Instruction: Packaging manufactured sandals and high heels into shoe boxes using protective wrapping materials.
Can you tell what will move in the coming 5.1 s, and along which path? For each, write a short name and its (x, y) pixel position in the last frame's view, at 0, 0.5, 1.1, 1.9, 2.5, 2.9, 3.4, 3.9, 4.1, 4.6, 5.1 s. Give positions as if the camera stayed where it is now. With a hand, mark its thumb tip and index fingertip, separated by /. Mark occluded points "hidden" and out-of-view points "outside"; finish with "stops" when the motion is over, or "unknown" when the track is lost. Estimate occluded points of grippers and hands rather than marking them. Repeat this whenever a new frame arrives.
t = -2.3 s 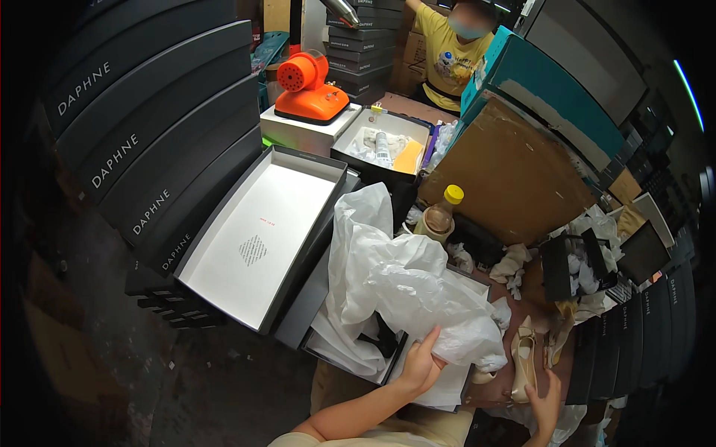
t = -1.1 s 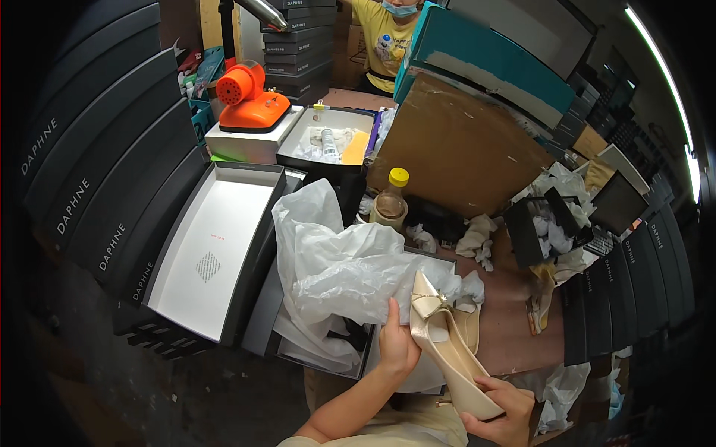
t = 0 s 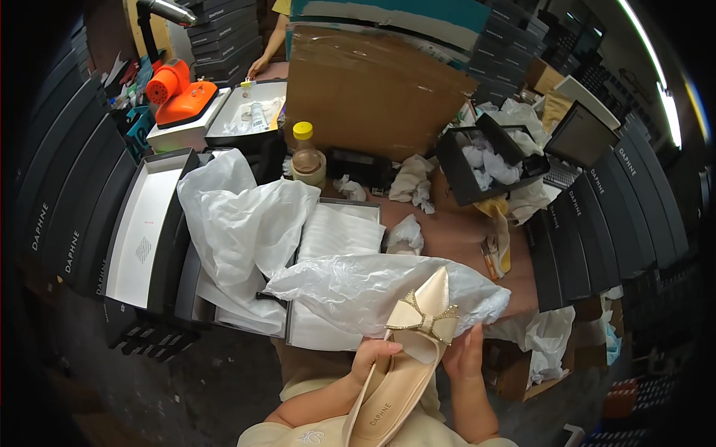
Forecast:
cream high-heel shoe with gold bow: (407, 355) (393, 354) (387, 384) (400, 389) (409, 385) (410, 382) (432, 367) (459, 282) (463, 276) stops
white tissue paper sheet: (375, 288) (366, 294) (372, 298) (378, 339) (436, 332) (430, 320) (437, 310) (449, 248) stops
white ribbed foam sheet: (338, 244) (338, 244) (338, 244) (338, 244) (338, 244) (338, 244) (338, 244) (338, 244) (338, 244) (305, 256) (390, 273)
left hand: (387, 344)/(416, 330) (375, 343)/(400, 329) (371, 330)/(387, 328) (405, 335)/(397, 316) (420, 355)/(423, 313) (418, 348)/(419, 308) (435, 331)/(433, 294) (376, 362)/(396, 331) (302, 314)/(308, 298) (301, 299)/(293, 269) (267, 265)/(258, 243)
right hand: (476, 324)/(451, 304) (462, 312)/(471, 294) (415, 352)/(413, 328) (430, 349)/(444, 295) (428, 371)/(429, 348) (431, 359)/(432, 340) (450, 323)/(443, 289) (465, 261)/(456, 237) (447, 291)/(442, 273) (298, 300)/(295, 274) (484, 305)/(483, 290)

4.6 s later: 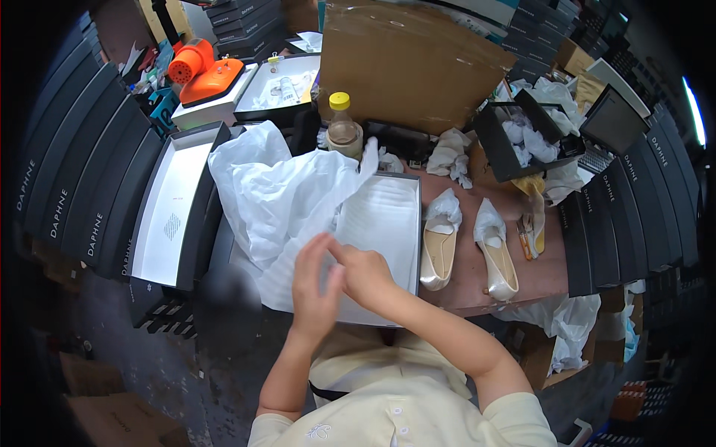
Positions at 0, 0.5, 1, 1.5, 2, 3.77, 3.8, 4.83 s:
cream high-heel shoe: (440, 244) (440, 244) (440, 244) (440, 244) (440, 244) (520, 292) (517, 298) (530, 259)
white ribbed foam sheet: (341, 229) (430, 247) (418, 250) (356, 236) stops
white fabric shoe bag: hidden (374, 241) (384, 256) (397, 120) (496, 171) (507, 240) (508, 243) (563, 257)
left hand: (338, 273)/(330, 242) (302, 239)/(293, 216) (391, 168)/(388, 157) (376, 87)/(369, 84) (403, 166)/(406, 153) (514, 288)/(523, 274) (507, 300)/(525, 280) (507, 304)/(524, 267)
right hand: (333, 274)/(330, 247) (521, 284)/(520, 269) (438, 276)/(444, 266) (541, 272)/(550, 259) (539, 189)/(543, 175) (546, 316)/(530, 306) (543, 314)/(527, 301) (511, 286)/(521, 258)

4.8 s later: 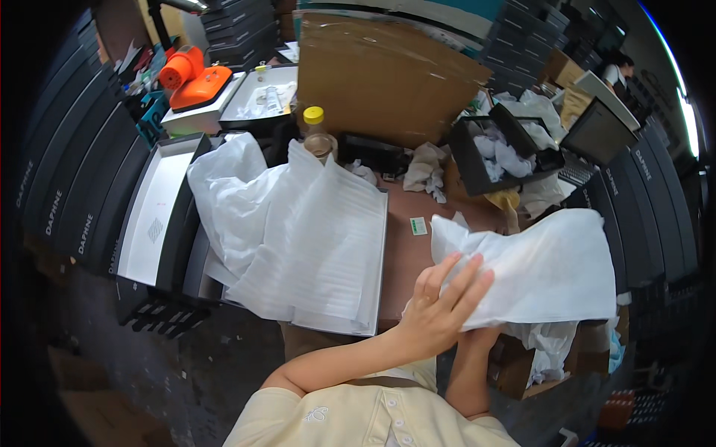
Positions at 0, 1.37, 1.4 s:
cream high-heel shoe: (492, 274) (326, 277) (329, 276)
white ribbed foam sheet: (319, 246) (349, 252) (352, 253)
white fabric shoe bag: (531, 272) (336, 265) (339, 262)
left hand: (465, 317)/(480, 283) (294, 305)/(290, 273) (303, 315)/(307, 277)
right hand: (476, 299)/(489, 271) (332, 308)/(352, 288) (334, 311)/(349, 290)

